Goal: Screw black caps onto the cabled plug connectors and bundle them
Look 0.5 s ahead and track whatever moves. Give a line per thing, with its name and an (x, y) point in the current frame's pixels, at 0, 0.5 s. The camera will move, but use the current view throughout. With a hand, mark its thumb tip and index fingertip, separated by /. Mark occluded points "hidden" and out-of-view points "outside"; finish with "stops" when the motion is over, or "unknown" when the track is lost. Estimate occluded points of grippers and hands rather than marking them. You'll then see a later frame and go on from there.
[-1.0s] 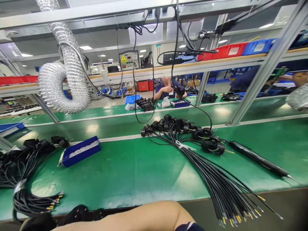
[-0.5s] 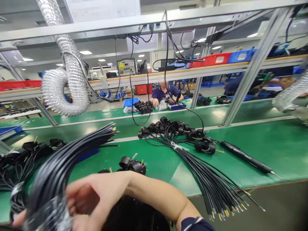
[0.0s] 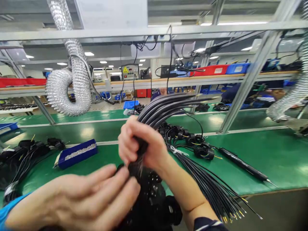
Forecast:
taped bundle of black cables with round connectors: (139, 164) (140, 141)
left hand: (111, 180)/(129, 179) (133, 173)/(134, 166)
right hand: (132, 119)/(138, 138) (126, 98)/(135, 110)

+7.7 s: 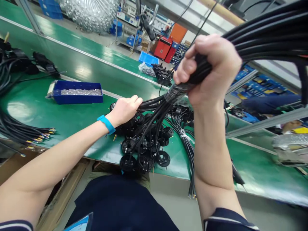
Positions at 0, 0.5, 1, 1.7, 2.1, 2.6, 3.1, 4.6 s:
taped bundle of black cables with round connectors: (166, 103) (163, 104) (162, 106) (165, 106) (166, 106) (166, 106) (167, 109) (168, 110)
left hand: (136, 105)/(138, 105) (137, 117)/(139, 101) (134, 138)/(130, 132) (133, 133)/(130, 130) (138, 133)/(136, 133) (152, 140)/(149, 136) (157, 144)/(153, 138) (150, 134)/(149, 132)
right hand: (198, 43)/(197, 57) (175, 20)/(179, 59) (171, 20)/(182, 61) (192, 6)/(189, 62) (191, 11)/(188, 64) (188, 17)/(183, 61) outside/(182, 65) (197, 24)/(185, 65)

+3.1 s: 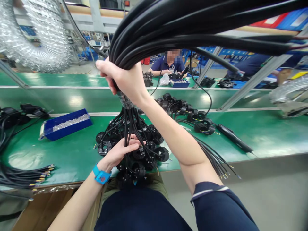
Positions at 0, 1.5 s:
left hand: (141, 144)/(140, 140) (133, 138)/(133, 136)
right hand: (79, 43)/(113, 78) (104, 52)/(117, 77)

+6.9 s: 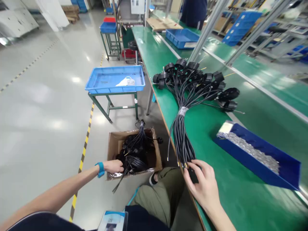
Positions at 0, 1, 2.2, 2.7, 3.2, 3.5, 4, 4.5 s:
taped bundle of curved black cables with round connectors: (131, 164) (102, 197) (124, 191) hidden hidden hidden hidden hidden
left hand: (124, 169)/(119, 170) (72, 198)/(63, 211) (94, 230)/outside unknown
right hand: (187, 169)/(188, 164) (187, 173)/(184, 171) (116, 213)/(116, 190) unknown

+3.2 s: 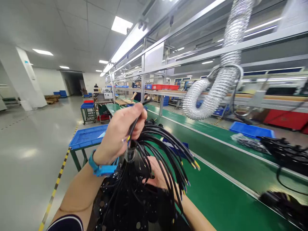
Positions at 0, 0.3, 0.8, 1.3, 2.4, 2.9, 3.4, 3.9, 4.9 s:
taped bundle of curved black cables with round connectors: (131, 157) (163, 157) (261, 199) outside outside outside outside outside (278, 218)
left hand: (146, 102)/(145, 120) (205, 69)/(207, 94) unknown

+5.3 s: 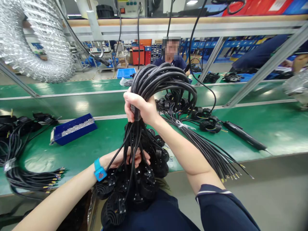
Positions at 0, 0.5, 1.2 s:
left hand: (143, 151)/(149, 158) (131, 135)/(137, 141) (143, 143)/(145, 143)
right hand: (125, 88)/(129, 106) (131, 87)/(136, 105) (137, 89)/(140, 105)

